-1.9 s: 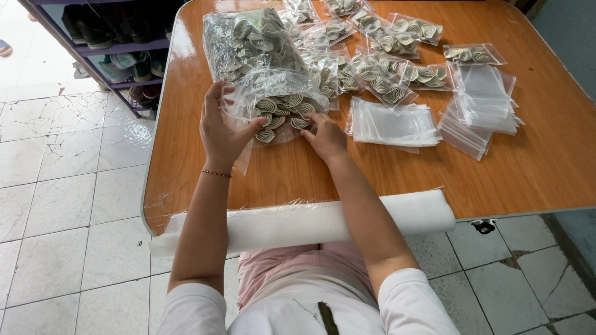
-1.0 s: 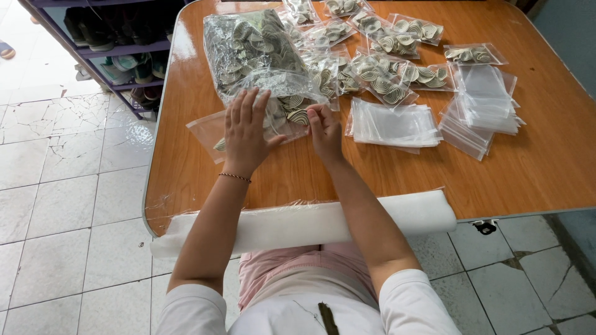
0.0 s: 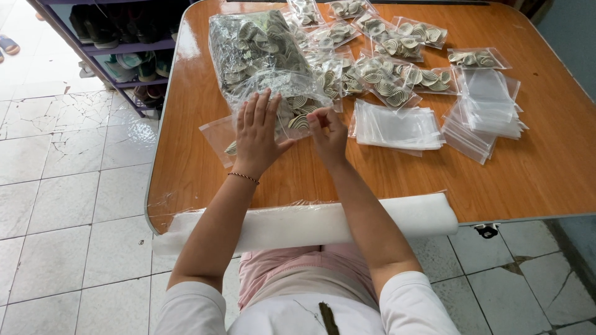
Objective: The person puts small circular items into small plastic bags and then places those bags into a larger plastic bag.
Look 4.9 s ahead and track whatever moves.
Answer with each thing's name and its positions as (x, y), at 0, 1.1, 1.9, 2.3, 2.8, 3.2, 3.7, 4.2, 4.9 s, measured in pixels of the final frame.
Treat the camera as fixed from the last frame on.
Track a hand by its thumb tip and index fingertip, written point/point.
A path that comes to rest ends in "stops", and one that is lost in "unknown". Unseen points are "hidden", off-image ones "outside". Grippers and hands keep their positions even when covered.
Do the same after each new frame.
small clear zip bag: (242, 133) (262, 139) (239, 132) (238, 129) (235, 132) (231, 133) (235, 133) (242, 131) (249, 134)
round spiral cracker: (300, 122) (288, 127) (250, 150) (250, 148) (247, 151) (244, 151) (246, 149) hidden hidden
round spiral cracker: hidden hidden hidden hidden hidden hidden hidden (298, 108) (313, 102)
left hand: (293, 144)/(279, 95) (304, 143)/(286, 104) (214, 98)/(235, 85) (216, 99)/(233, 83) (217, 102)/(230, 86) (212, 102)/(225, 84) (226, 104)/(228, 83) (251, 113)/(200, 82) (301, 144)/(250, 81)
right hand: (308, 115)/(310, 118) (309, 117)/(295, 122) (298, 123)/(299, 117) (299, 122)/(298, 112) (295, 112)/(296, 108) (299, 111)/(296, 105) (304, 119)/(298, 115) (306, 113)/(306, 108) (327, 96)/(329, 89)

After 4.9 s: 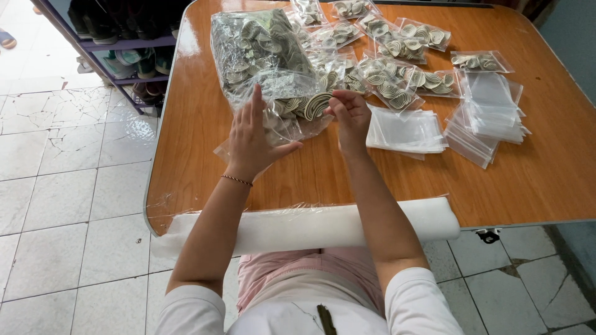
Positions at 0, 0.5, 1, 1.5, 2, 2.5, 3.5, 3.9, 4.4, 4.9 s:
small clear zip bag: (253, 138) (258, 138) (256, 137) (249, 133) (242, 132) (246, 134) (265, 138) (253, 136) (262, 121) (286, 105)
round spiral cracker: (318, 106) (302, 109) hidden hidden hidden hidden hidden hidden hidden hidden
round spiral cracker: hidden hidden hidden hidden hidden (294, 120) (295, 122) (284, 120) (269, 118) (279, 115)
left hand: (305, 149)/(255, 85) (305, 142)/(259, 86) (277, 115)/(202, 80) (268, 110)/(191, 81) (263, 107)/(180, 80) (272, 113)/(192, 81) (297, 136)/(234, 82) (263, 109)/(189, 89) (247, 104)/(188, 89) (287, 134)/(277, 105)
right hand: (332, 100)/(334, 93) (318, 106)/(311, 106) (346, 95)/(330, 103) (304, 113)/(300, 103) (283, 98)/(292, 107) (302, 120)/(301, 114) (328, 97)/(315, 99) (337, 95)/(323, 103) (282, 134)/(278, 130) (303, 110)/(296, 113)

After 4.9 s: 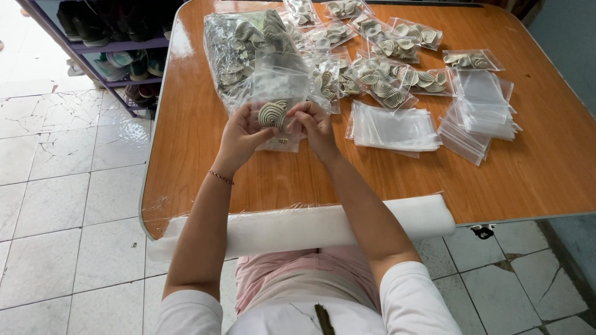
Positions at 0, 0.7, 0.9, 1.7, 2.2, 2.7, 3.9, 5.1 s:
small clear zip bag: (278, 104) (279, 104) (279, 105) (277, 106) (276, 102) (271, 105) (277, 130) (244, 118)
round spiral cracker: (272, 114) (274, 115) (274, 115) (270, 116) (270, 115) (277, 112) (273, 128) (246, 118)
left hand: (281, 133)/(270, 105) (279, 130)/(272, 114) (280, 129)/(272, 114) (275, 121)/(265, 112) (280, 128)/(269, 110) (275, 125)/(266, 112) (283, 139)/(274, 121) (245, 121)/(246, 91)
right hand: (296, 110)/(289, 112) (276, 140)/(274, 118) (274, 138)/(274, 118) (273, 140)/(278, 126) (274, 135)/(277, 125) (274, 133)/(277, 124) (277, 134)/(268, 112) (293, 130)/(294, 110)

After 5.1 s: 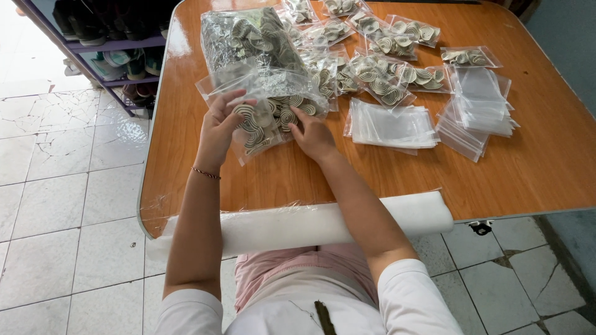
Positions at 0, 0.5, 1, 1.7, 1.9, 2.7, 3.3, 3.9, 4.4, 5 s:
small clear zip bag: (242, 116) (253, 133) (261, 133) (267, 136) (268, 138) (275, 152) (272, 153) stops
round spiral cracker: (245, 116) (253, 135) (260, 139) (264, 142) (263, 147) (264, 168) stops
round spiral cracker: (289, 122) (288, 128) (290, 133) (315, 109) (325, 100) (312, 109) (298, 117) (287, 129) (282, 136) (281, 138)
left hand: (243, 119)/(245, 89) (265, 123)/(259, 106) (278, 130)/(278, 122) (282, 140)/(274, 103) (283, 144)/(279, 108) (285, 159)/(289, 121) (283, 159)/(288, 118) (286, 143)/(283, 134) (289, 153)/(284, 136) (292, 156)/(286, 140)
right hand: (292, 128)/(292, 108) (285, 143)/(285, 114) (285, 145)/(289, 127) (304, 118)/(308, 112) (316, 106)/(320, 94) (302, 115)/(303, 102) (305, 110)/(298, 117) (296, 119)/(292, 119) (292, 130)/(289, 120) (300, 131)/(290, 129)

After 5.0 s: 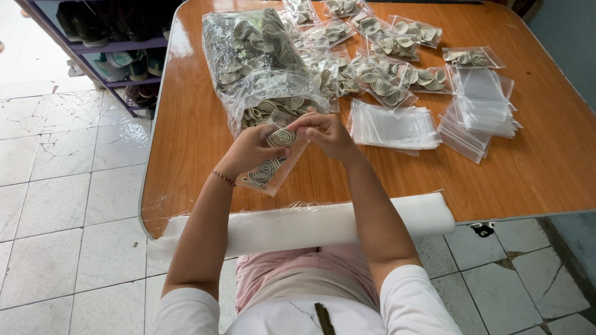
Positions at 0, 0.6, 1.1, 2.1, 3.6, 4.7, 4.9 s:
small clear zip bag: (273, 154) (271, 153) (273, 154) (217, 110) (240, 122) stops
round spiral cracker: (282, 138) (280, 131) (275, 140) (216, 115) (236, 121) stops
left hand: (294, 156)/(288, 140) (290, 147)/(287, 134) (290, 151)/(285, 137) (207, 99)/(205, 79) (230, 104)/(226, 87) (254, 120)/(243, 94) (253, 121)/(244, 95)
right hand: (301, 131)/(292, 129) (293, 127)/(290, 116) (294, 130)/(289, 126) (319, 103)/(305, 104) (284, 136)/(283, 122) (287, 127)/(287, 115) (281, 121)/(284, 110)

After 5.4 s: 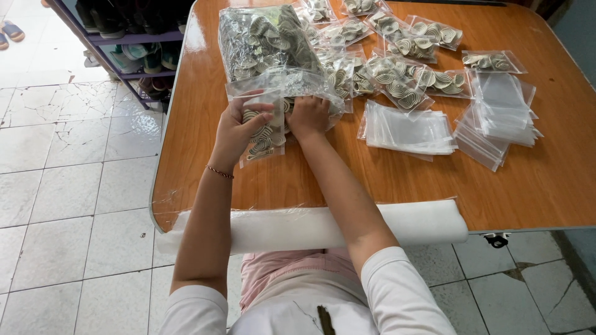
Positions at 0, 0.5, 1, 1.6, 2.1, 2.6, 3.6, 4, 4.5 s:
small clear zip bag: (259, 123) (258, 124) (259, 126) (260, 126) (263, 129) (281, 148) (282, 150) (282, 151) (282, 163)
round spiral cracker: (251, 118) (251, 119) (251, 120) (252, 120) (255, 123) (274, 140) (274, 140) (273, 141) hidden
round spiral cracker: hidden hidden hidden hidden (308, 125) (318, 104) (299, 130) (292, 131) (291, 148)
left hand: (270, 118)/(263, 95) (270, 119)/(262, 93) (270, 120)/(262, 93) (270, 121)/(263, 94) (273, 123)/(266, 97) (295, 148)/(299, 134) (293, 149)/(292, 131) (290, 151)/(287, 137) (296, 164)/(296, 150)
right hand: (286, 114)/(298, 106) (298, 105)/(296, 108) (305, 111)/(302, 114) (306, 125)/(309, 125) (316, 122)/(314, 115) (327, 101)/(325, 90) (310, 118)/(314, 118) (304, 131)/(300, 125) (293, 148)/(293, 138)

